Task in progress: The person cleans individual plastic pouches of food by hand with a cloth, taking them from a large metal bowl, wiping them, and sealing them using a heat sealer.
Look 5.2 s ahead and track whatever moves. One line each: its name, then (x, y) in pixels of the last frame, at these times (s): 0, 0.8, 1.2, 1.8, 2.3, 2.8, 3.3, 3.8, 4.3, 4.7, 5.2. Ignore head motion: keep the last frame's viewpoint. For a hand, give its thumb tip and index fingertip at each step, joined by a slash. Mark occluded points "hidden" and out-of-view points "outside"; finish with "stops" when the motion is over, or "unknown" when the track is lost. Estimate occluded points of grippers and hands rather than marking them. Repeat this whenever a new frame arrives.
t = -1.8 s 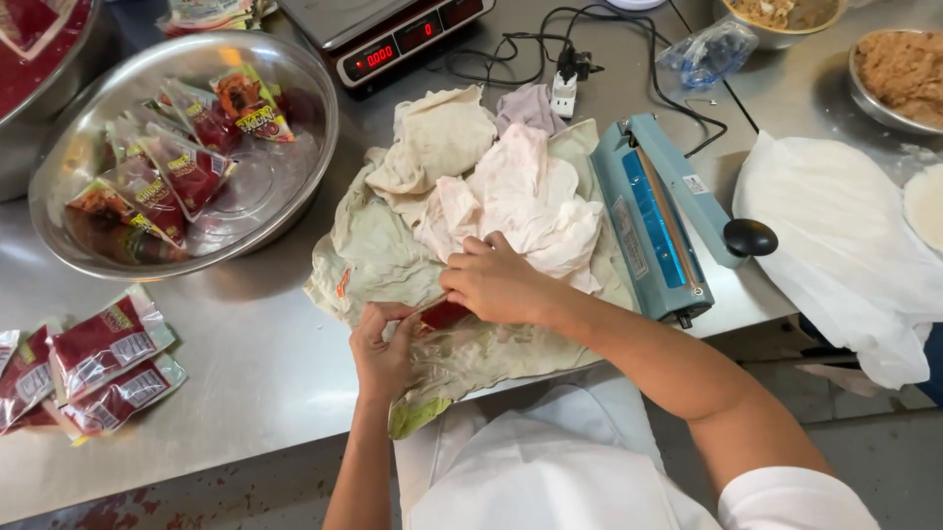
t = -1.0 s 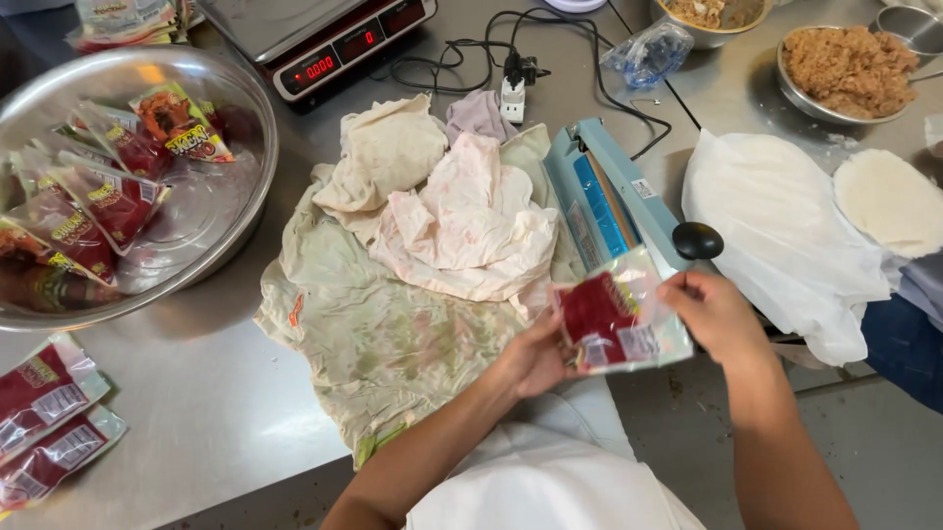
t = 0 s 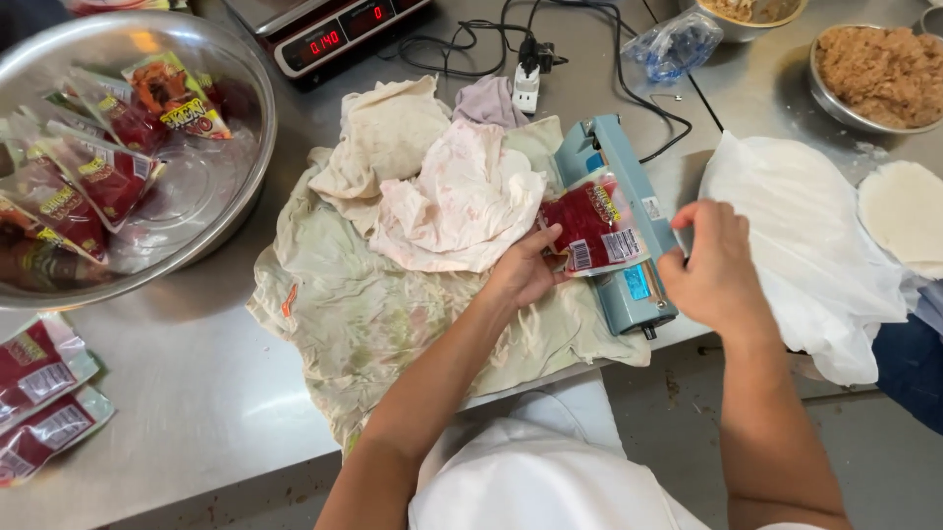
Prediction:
red sauce pouch: (595, 228) (593, 225) (590, 226) (589, 221) (592, 213) (589, 221) (399, 327) (394, 332) (368, 340) (374, 335) (378, 349)
pink-stained white cloth: (457, 202) (457, 202) (457, 202) (457, 202) (457, 202) (457, 202) (457, 202) (486, 188) (493, 201) (408, 311) (406, 323)
blue heat sealer lever with black knob: (638, 199) (634, 204) (634, 205) (634, 200) (632, 202) (634, 204) (661, 193) stops
left hand: (562, 228)/(566, 218) (582, 233)/(560, 217) (583, 234)/(564, 221) (577, 226)/(571, 220) (594, 243)/(586, 200) (589, 231)/(569, 206) (376, 312)/(326, 266) (411, 291)/(393, 242) (514, 240)/(510, 194) (352, 357)/(338, 360) (334, 368)/(339, 374)
right hand: (679, 255)/(681, 233) (671, 273)/(670, 254) (663, 273)/(671, 257) (669, 270)/(670, 264) (670, 269)/(670, 267) (665, 259)/(662, 249) (514, 263)/(500, 250) (489, 191)/(496, 145) (514, 186)/(512, 170) (383, 342)/(376, 312) (375, 375)/(351, 372)

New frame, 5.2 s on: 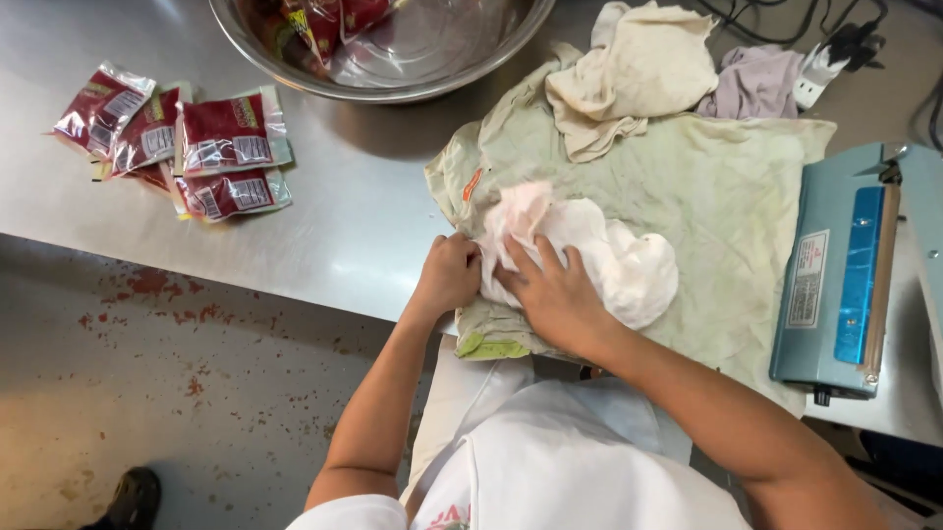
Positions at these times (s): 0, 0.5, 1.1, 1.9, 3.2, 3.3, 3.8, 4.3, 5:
red sauce pouch: (531, 266) (529, 280) (535, 249) (545, 251) (532, 244) (530, 244) (534, 248) (531, 250) (537, 243)
pink-stained white cloth: (582, 256) (610, 225) (661, 283) (738, 316) (714, 324) (696, 320) (690, 326) (698, 319) (692, 305)
left hand: (476, 261)/(475, 269) (482, 262)/(479, 268) (479, 262)/(477, 267) (581, 320)/(571, 299) (562, 296)/(554, 299) (560, 293)/(552, 296) (559, 322)/(556, 322) stops
right hand: (525, 288)/(503, 273) (566, 263)/(534, 247) (613, 330)/(581, 303) (665, 334)/(645, 299) (620, 297)/(606, 278) (596, 312)/(592, 305) (591, 320)/(583, 311) (591, 298)/(592, 292) (594, 321)/(583, 296)

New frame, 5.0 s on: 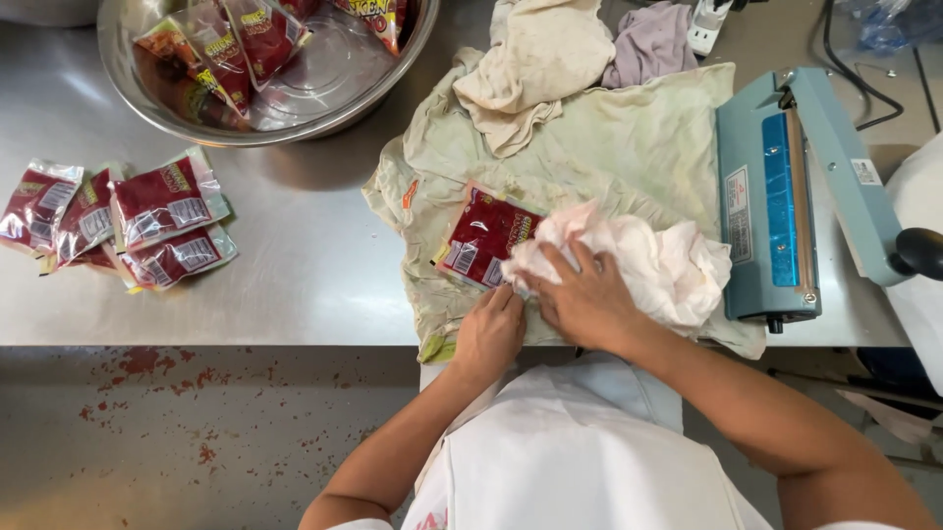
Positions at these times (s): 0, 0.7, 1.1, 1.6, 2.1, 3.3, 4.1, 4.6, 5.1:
red sauce pouch: (491, 238) (485, 255) (98, 212) (53, 223) stops
red sauce pouch: hidden (312, 11) (312, 11) outside outside (563, 256) (556, 256) (552, 253) (544, 262)
pink-stained white cloth: (626, 265) (650, 239) (648, 241) (654, 238) (665, 232) (672, 208) (672, 208) (674, 199) (550, 272)
left hand: (518, 313)/(515, 311) (403, 257)/(400, 260) outside outside outside (533, 251)/(536, 244) (499, 233)/(505, 235) (507, 220)/(507, 218) (524, 252)/(514, 232)
right hand: (541, 301)/(528, 280) (576, 234)/(568, 203) (568, 237)/(561, 205) (568, 238)/(560, 202) (600, 211)/(588, 175) (591, 248)/(591, 253) (607, 259)/(607, 264) (656, 201)/(675, 137) (507, 274)/(515, 235)

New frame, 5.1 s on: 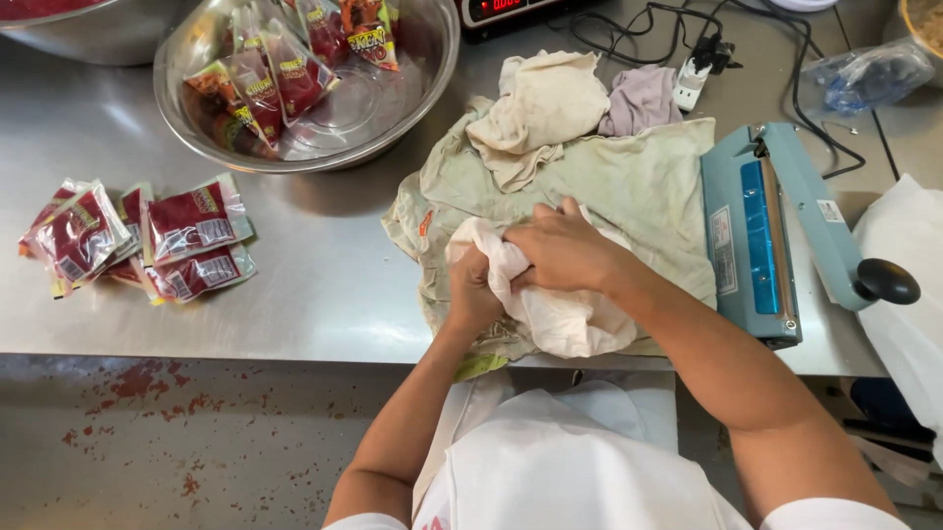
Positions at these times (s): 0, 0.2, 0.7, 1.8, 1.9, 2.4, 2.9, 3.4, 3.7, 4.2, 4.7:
red sauce pouch: (544, 278) (541, 281) (532, 288) hidden hidden (548, 286) (546, 287) (636, 300) (742, 327) (734, 226) (721, 223)
pink-stained white cloth: (548, 291) (558, 295) (600, 299) (556, 305) (557, 305) (603, 284) (645, 167) (625, 166) stops
blue heat sealer lever with black knob: (816, 215) (816, 215) (816, 215) (816, 215) (816, 215) (816, 215) (816, 215) (816, 215) (816, 215) (816, 215) (789, 206)
left hand: (524, 274)/(514, 256) (520, 268)/(519, 270) (529, 273)/(529, 271) (506, 283)/(494, 314) (505, 280)/(490, 315) (511, 278)/(515, 277) (507, 276)/(508, 274) (572, 298)/(610, 287) (704, 311)/(704, 294) (701, 226)/(697, 223) (700, 229)/(701, 227)
right hand: (509, 293)/(516, 257) (536, 282)/(544, 268) (583, 274)/(592, 273) (514, 326)/(519, 288) (518, 321)/(530, 284) (580, 276)/(597, 259) (550, 271)/(560, 233) (687, 290)/(682, 305) (810, 322)/(804, 334) (789, 213)/(777, 223) (821, 281)/(823, 258)

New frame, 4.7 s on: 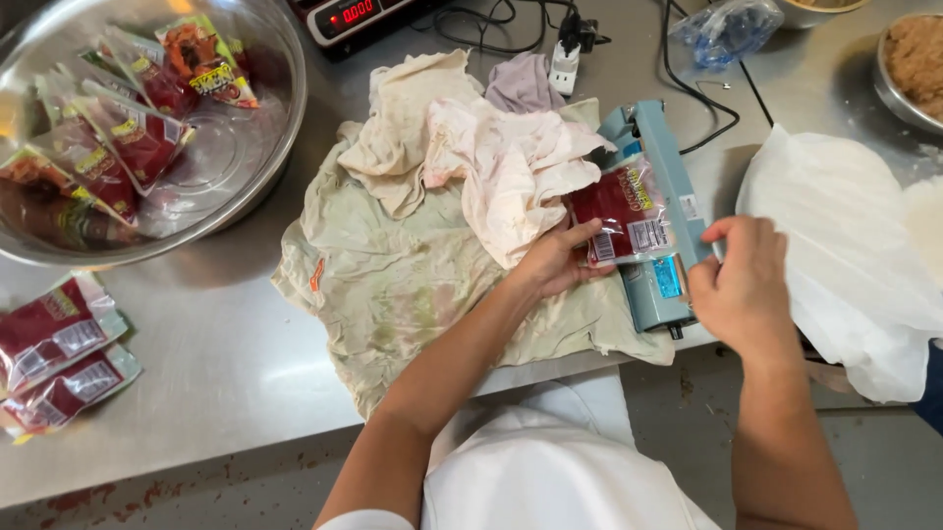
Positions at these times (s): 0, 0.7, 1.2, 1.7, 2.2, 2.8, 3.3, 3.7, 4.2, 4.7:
red sauce pouch: (620, 215) (621, 216) (623, 216) (622, 217) (621, 217) (630, 278) (438, 338) (450, 334) (397, 340) (431, 332)
pink-stained white cloth: (510, 171) (510, 171) (510, 171) (510, 171) (510, 171) (510, 171) (509, 182) (507, 178) (437, 280) (532, 295)
left hand: (601, 226)/(604, 219) (604, 215)/(604, 216) (609, 229)/(607, 214) (606, 227)/(614, 226) (597, 220)/(605, 222) (610, 284)/(605, 257) (419, 310)/(409, 278) (451, 337)/(440, 285) (373, 351)/(372, 356) (373, 356)/(369, 355)
right hand: (716, 265)/(714, 241) (705, 277)/(705, 259) (709, 271)/(697, 261) (708, 274)/(696, 274) (700, 274)/(695, 280) (722, 220)/(720, 214) (481, 236)/(481, 191) (509, 209)/(499, 187) (420, 325)/(407, 305) (522, 344)/(502, 327)

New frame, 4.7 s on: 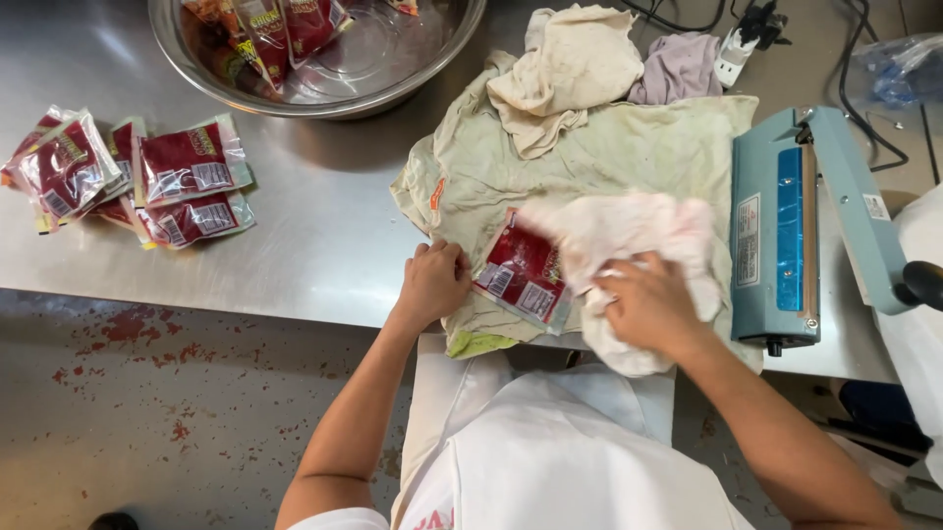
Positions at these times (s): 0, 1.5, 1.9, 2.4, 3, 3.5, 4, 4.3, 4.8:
red sauce pouch: (526, 271) (539, 267) (544, 269) (535, 246) (495, 258) (519, 246) (517, 227) (528, 236) (528, 237)
pink-stained white cloth: (634, 268) (670, 262) (667, 262) (666, 258) (584, 250) (637, 268) (641, 271) (670, 262) (677, 266)
left hand: (467, 275)/(461, 274) (515, 221)/(502, 221) (521, 230)/(514, 224) (476, 230)/(466, 237) (471, 249)/(461, 254) (471, 249)/(460, 247) (534, 287)/(530, 270) (555, 299)/(542, 284) (536, 289)/(536, 291)
right hand: (616, 308)/(597, 288) (630, 268)/(633, 243) (627, 268)/(628, 243) (632, 258)/(631, 238) (527, 276)/(508, 253) (582, 294)/(559, 267) (580, 313)/(551, 301) (606, 270)/(593, 245) (619, 247)/(626, 231)

